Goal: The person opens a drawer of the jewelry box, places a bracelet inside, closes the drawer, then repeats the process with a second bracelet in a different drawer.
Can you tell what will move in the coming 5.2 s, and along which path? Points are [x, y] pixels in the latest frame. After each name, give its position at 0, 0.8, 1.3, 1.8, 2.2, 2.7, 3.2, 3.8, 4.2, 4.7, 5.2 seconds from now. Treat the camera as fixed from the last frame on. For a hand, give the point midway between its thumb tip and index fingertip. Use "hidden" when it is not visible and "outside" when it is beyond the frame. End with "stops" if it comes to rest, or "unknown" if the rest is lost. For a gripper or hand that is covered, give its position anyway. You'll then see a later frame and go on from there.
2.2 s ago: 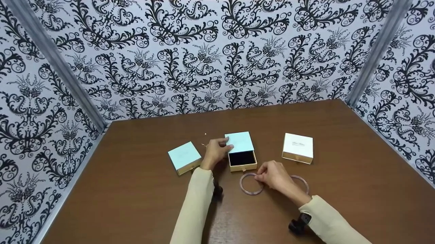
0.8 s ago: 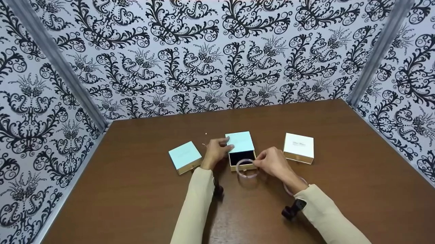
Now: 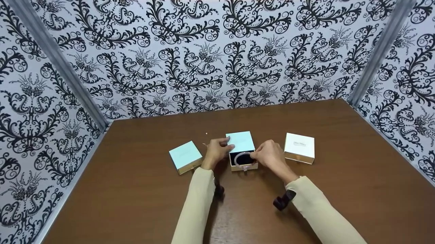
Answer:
right hand: [255, 158] [251, 157] [252, 156] [254, 157] [249, 167] [245, 174] [243, 173] [244, 173] [243, 170] [242, 166] [242, 162]

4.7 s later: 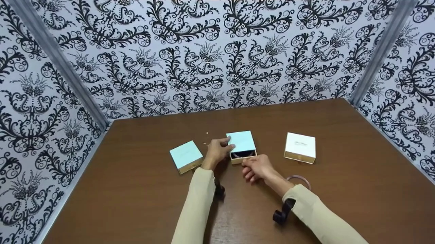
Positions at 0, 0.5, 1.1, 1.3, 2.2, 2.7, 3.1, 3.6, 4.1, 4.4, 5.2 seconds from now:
left hand: [234, 143] [234, 142] [234, 142] [234, 143] [234, 142] [235, 143] [246, 142] [274, 154] [293, 161] [298, 163] [302, 163]
right hand: [243, 165] [242, 162] [242, 160] [242, 159] [242, 159] [251, 157] [282, 144] [313, 134] [314, 137] [313, 140] [311, 142]

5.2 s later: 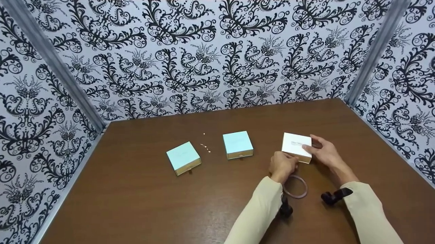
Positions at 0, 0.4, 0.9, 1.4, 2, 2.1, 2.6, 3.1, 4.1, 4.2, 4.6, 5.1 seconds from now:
left hand: [298, 162] [297, 164] [298, 166] [296, 170] [295, 174] [295, 175] [293, 178] [295, 180] [289, 183] stops

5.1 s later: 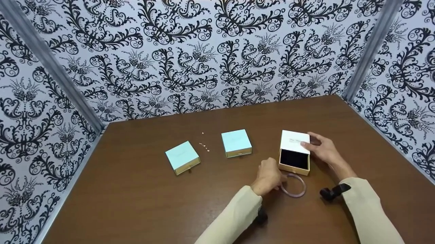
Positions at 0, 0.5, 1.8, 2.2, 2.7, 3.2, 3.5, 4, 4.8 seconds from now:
pale purple bangle bracelet: [293, 185] [293, 183] [294, 160] stops
left hand: [285, 180] [284, 177] [284, 159] [283, 155] [284, 154] [283, 155] [283, 160] [295, 172] [296, 175]

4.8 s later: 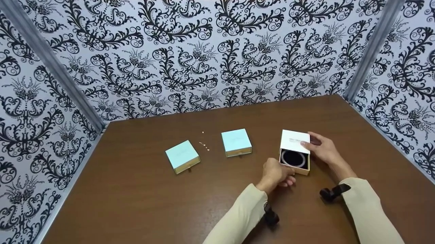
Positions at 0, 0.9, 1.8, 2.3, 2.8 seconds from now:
left hand: [296, 175] [297, 171] [297, 163] [296, 160] [297, 159]

